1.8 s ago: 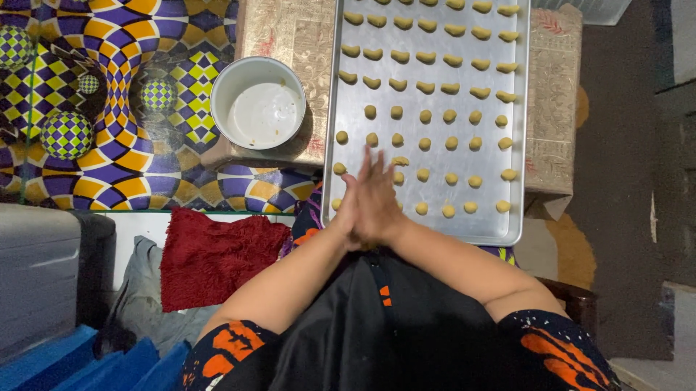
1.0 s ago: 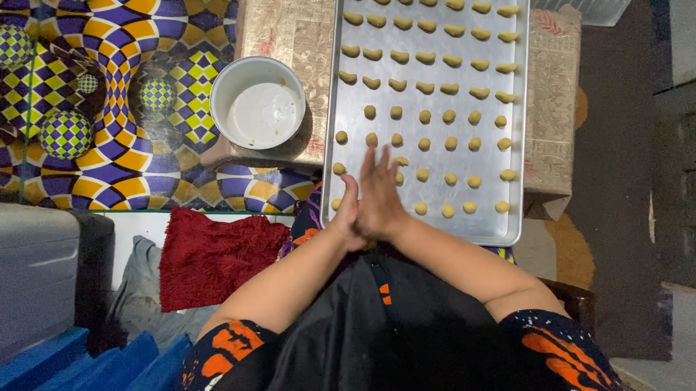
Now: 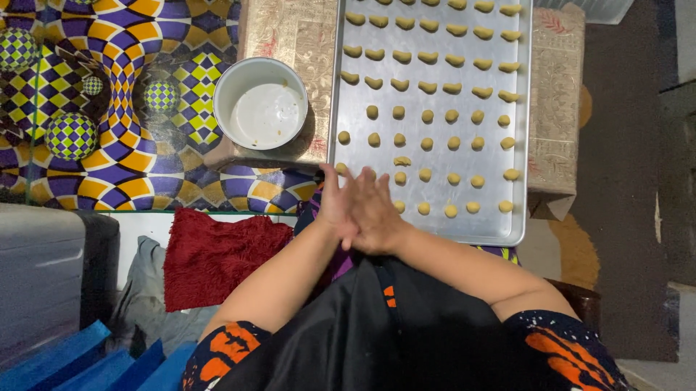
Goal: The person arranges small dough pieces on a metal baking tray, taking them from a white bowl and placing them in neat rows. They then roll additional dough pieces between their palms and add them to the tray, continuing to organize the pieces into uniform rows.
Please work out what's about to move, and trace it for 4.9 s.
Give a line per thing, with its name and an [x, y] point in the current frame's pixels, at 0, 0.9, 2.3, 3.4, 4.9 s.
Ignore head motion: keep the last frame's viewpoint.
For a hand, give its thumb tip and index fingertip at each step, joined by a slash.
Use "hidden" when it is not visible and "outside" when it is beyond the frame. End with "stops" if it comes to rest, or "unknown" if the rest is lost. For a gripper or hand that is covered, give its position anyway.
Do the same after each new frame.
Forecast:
left hand: [321, 164]/[378, 166] [324, 166]/[391, 174] [333, 162]/[378, 163] [326, 166]/[389, 170] [323, 174]/[365, 156]
right hand: [338, 242]/[344, 179] [342, 208]/[364, 149] [338, 239]/[343, 174] [351, 205]/[369, 149] [337, 215]/[359, 156]

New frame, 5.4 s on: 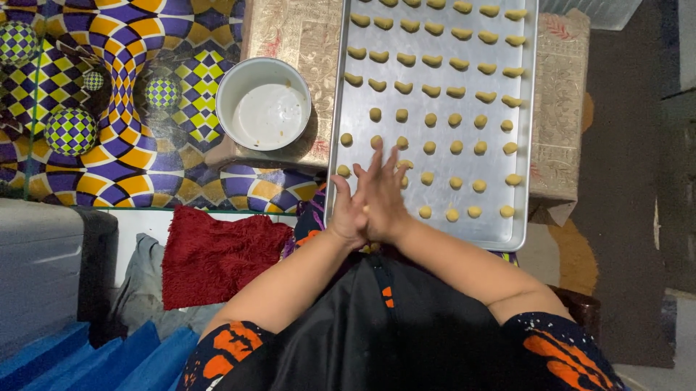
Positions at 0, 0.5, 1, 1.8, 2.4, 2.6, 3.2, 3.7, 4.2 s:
small yellow dough piece: [365, 209] [366, 208] [367, 207] [362, 215] [373, 156] [364, 123] [358, 115] stops
left hand: [326, 174]/[369, 156] [326, 169]/[374, 157] [317, 172]/[390, 167] [342, 170]/[364, 170] [332, 167]/[359, 171] [342, 169]/[364, 174] [347, 167]/[368, 173] [347, 167]/[363, 171] [366, 188]/[390, 197]
right hand: [345, 213]/[380, 152] [348, 227]/[366, 162] [364, 198]/[383, 140] [366, 216]/[361, 215] [371, 159]/[375, 152] [367, 127]/[370, 122] [360, 119]/[362, 112] [373, 142]/[376, 125] [367, 225]/[364, 223]

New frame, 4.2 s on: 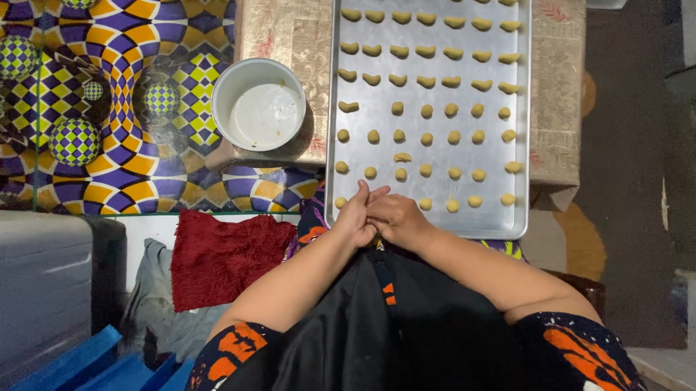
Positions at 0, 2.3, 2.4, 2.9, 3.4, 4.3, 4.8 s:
left hand: [360, 182]/[386, 189] [315, 176]/[370, 173] [313, 173]/[382, 174] [329, 184]/[375, 184] [309, 174]/[365, 173] [334, 200]/[378, 187] [324, 182]/[379, 189]
right hand: [362, 218]/[359, 217] [334, 264]/[344, 184] [339, 220]/[366, 154] [333, 223]/[353, 167] [333, 251]/[355, 176] [339, 224]/[370, 156] [338, 265]/[344, 185]

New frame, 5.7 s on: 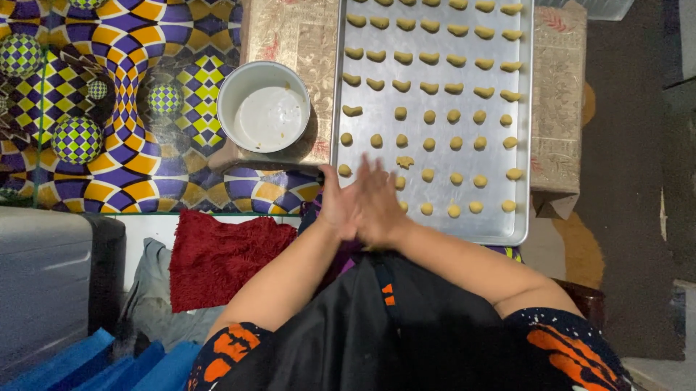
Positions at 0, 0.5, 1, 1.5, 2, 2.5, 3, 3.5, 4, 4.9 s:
small yellow dough piece: hidden hidden hidden hidden [366, 204] [366, 203] [365, 211] [379, 117] stops
left hand: [317, 165]/[377, 168] [328, 169]/[374, 164] [326, 169]/[382, 163] [326, 173]/[369, 159] [320, 173]/[385, 166] [325, 172]/[373, 165] [358, 168]/[370, 173] [354, 169]/[367, 174] [361, 168]/[371, 172] [359, 174]/[378, 180]
right hand: [343, 241]/[357, 168] [358, 177]/[388, 136] [346, 222]/[365, 169] [346, 221]/[367, 162] [364, 206]/[386, 137] [366, 210]/[365, 198] [368, 211]/[363, 207] [385, 122]/[386, 115] [379, 119]/[379, 111] [353, 213]/[356, 208]

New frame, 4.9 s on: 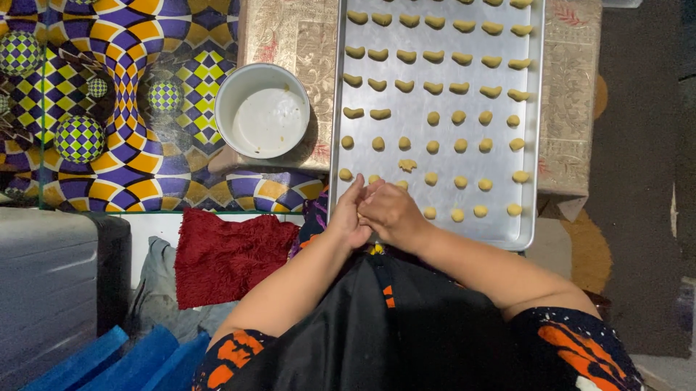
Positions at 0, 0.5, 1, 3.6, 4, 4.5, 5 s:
left hand: [361, 177]/[381, 182] [363, 188]/[382, 189] [323, 186]/[379, 189] [320, 181]/[367, 178] [317, 183]/[369, 180] [325, 188]/[396, 194] [342, 219]/[386, 204]
right hand: [354, 219]/[357, 215] [399, 196]/[399, 190] [396, 180]/[401, 164] [337, 259]/[356, 186] [336, 258]/[358, 186] [341, 229]/[380, 162] [339, 234]/[377, 162]

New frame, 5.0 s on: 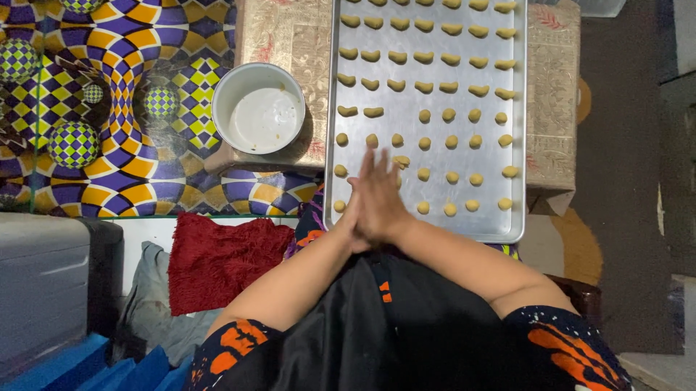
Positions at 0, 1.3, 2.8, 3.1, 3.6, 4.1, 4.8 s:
left hand: [343, 198]/[385, 185] [328, 168]/[374, 165] [333, 176]/[382, 173] [327, 178]/[380, 183] [329, 169]/[369, 158] [322, 171]/[366, 158] [326, 178]/[375, 167]
right hand: [340, 216]/[376, 146] [343, 245]/[352, 176] [343, 222]/[366, 162] [359, 189]/[385, 142] [354, 219]/[372, 162] [343, 235]/[362, 165] [345, 233]/[369, 163]

